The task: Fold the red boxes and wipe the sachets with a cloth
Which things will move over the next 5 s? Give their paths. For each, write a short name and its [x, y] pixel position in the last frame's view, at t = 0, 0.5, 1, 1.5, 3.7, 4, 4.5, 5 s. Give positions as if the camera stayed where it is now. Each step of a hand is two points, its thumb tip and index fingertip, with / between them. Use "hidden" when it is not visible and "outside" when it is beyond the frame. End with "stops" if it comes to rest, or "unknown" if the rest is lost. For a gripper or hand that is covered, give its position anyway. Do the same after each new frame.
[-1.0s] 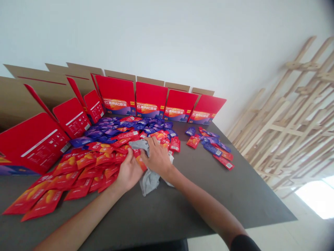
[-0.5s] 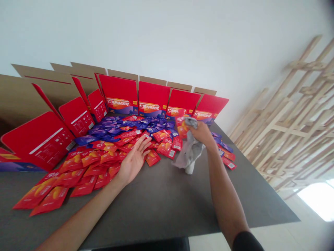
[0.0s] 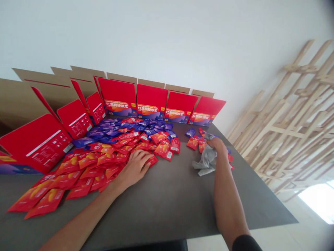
grey cloth: [207, 158] [183, 154] [169, 155] [154, 158] [153, 168] [153, 167] [189, 149] [203, 155]
red sachet: [151, 159] [151, 155] [148, 148] [142, 161] [143, 152] [143, 158] [183, 133] [197, 143]
left hand: [151, 163]/[155, 157] [154, 164]/[156, 159] [137, 147]/[136, 149] [141, 153]/[143, 152] [138, 151]/[141, 147] [137, 147]/[142, 142] [148, 153]/[150, 144] [148, 155]/[150, 146]
right hand: [207, 140]/[210, 140] [174, 134]/[174, 133] [165, 133]/[161, 130] [145, 157]/[139, 150] [143, 155]/[138, 151] [146, 148]/[147, 141] [185, 128]/[187, 124] [204, 136]/[205, 137]

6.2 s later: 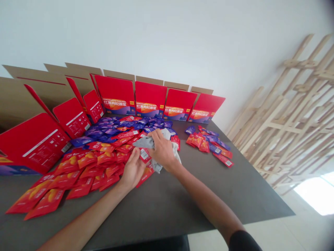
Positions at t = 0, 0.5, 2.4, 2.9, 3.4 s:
grey cloth: [158, 151] [147, 158] [150, 167] [148, 168] [155, 174]
red sachet: [145, 153] hidden hidden [138, 144] [142, 152]
right hand: [151, 145]/[146, 139] [139, 159]/[131, 153] [136, 165]/[129, 160] [137, 159]/[134, 149] [138, 154]/[147, 133]

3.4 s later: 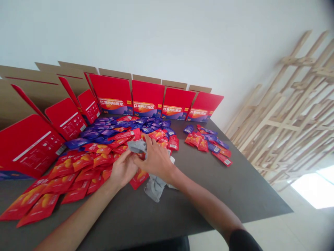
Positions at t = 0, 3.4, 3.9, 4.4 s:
grey cloth: [153, 176] [131, 147] [158, 141] [153, 138]
red sachet: [139, 153] [201, 142] stops
right hand: [136, 155]/[144, 134] [133, 155]/[129, 142] [158, 132]/[156, 124] [155, 134]/[152, 127]

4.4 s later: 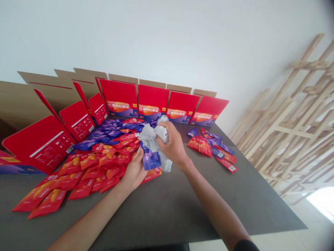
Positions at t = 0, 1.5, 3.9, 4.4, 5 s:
grey cloth: [156, 141] [196, 210] [194, 179] [175, 156] [136, 162]
purple sachet: [150, 157] [191, 136] hidden hidden [209, 142]
purple sachet: hidden hidden hidden [128, 133] [133, 144]
left hand: [147, 148]/[148, 144] [194, 133]/[195, 133] unknown
right hand: [158, 137]/[156, 129] [182, 200]/[177, 192] [182, 162]/[181, 159] [168, 142]/[162, 133] [134, 164]/[131, 154]

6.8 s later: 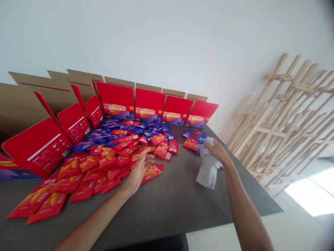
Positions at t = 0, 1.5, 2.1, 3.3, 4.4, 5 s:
grey cloth: [208, 166] [178, 160] [163, 174] [161, 176] [205, 167] [213, 171]
purple sachet: hidden hidden [160, 162] [160, 155] [205, 137] [207, 155]
right hand: [204, 145]/[204, 141] [190, 153]/[192, 145] [166, 175]/[160, 167] [159, 185]/[152, 178] [205, 149]/[205, 146] [215, 154]/[217, 152]

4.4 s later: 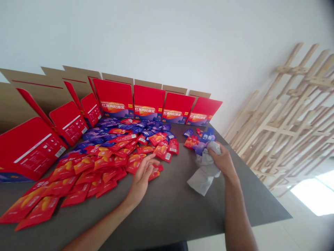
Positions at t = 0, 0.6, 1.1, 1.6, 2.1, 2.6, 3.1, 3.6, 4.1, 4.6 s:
grey cloth: [206, 169] [215, 171] [221, 163] [221, 151] [172, 165] [164, 171] [187, 152] [185, 158] [166, 175] [174, 175]
purple sachet: [207, 137] [209, 157] stops
purple sachet: hidden hidden hidden hidden [163, 170] [162, 159] [167, 177] [165, 168] [162, 161] [163, 164]
left hand: [154, 164]/[155, 156] [98, 138]/[92, 138] unknown
right hand: [206, 150]/[206, 146] [217, 154]/[220, 152] [230, 147]/[233, 144] [235, 147]/[237, 147] [166, 178]/[165, 169] [161, 185]/[154, 180] [189, 158]/[193, 153] [183, 167]/[183, 162] [164, 184]/[158, 179] [172, 171]/[171, 165]

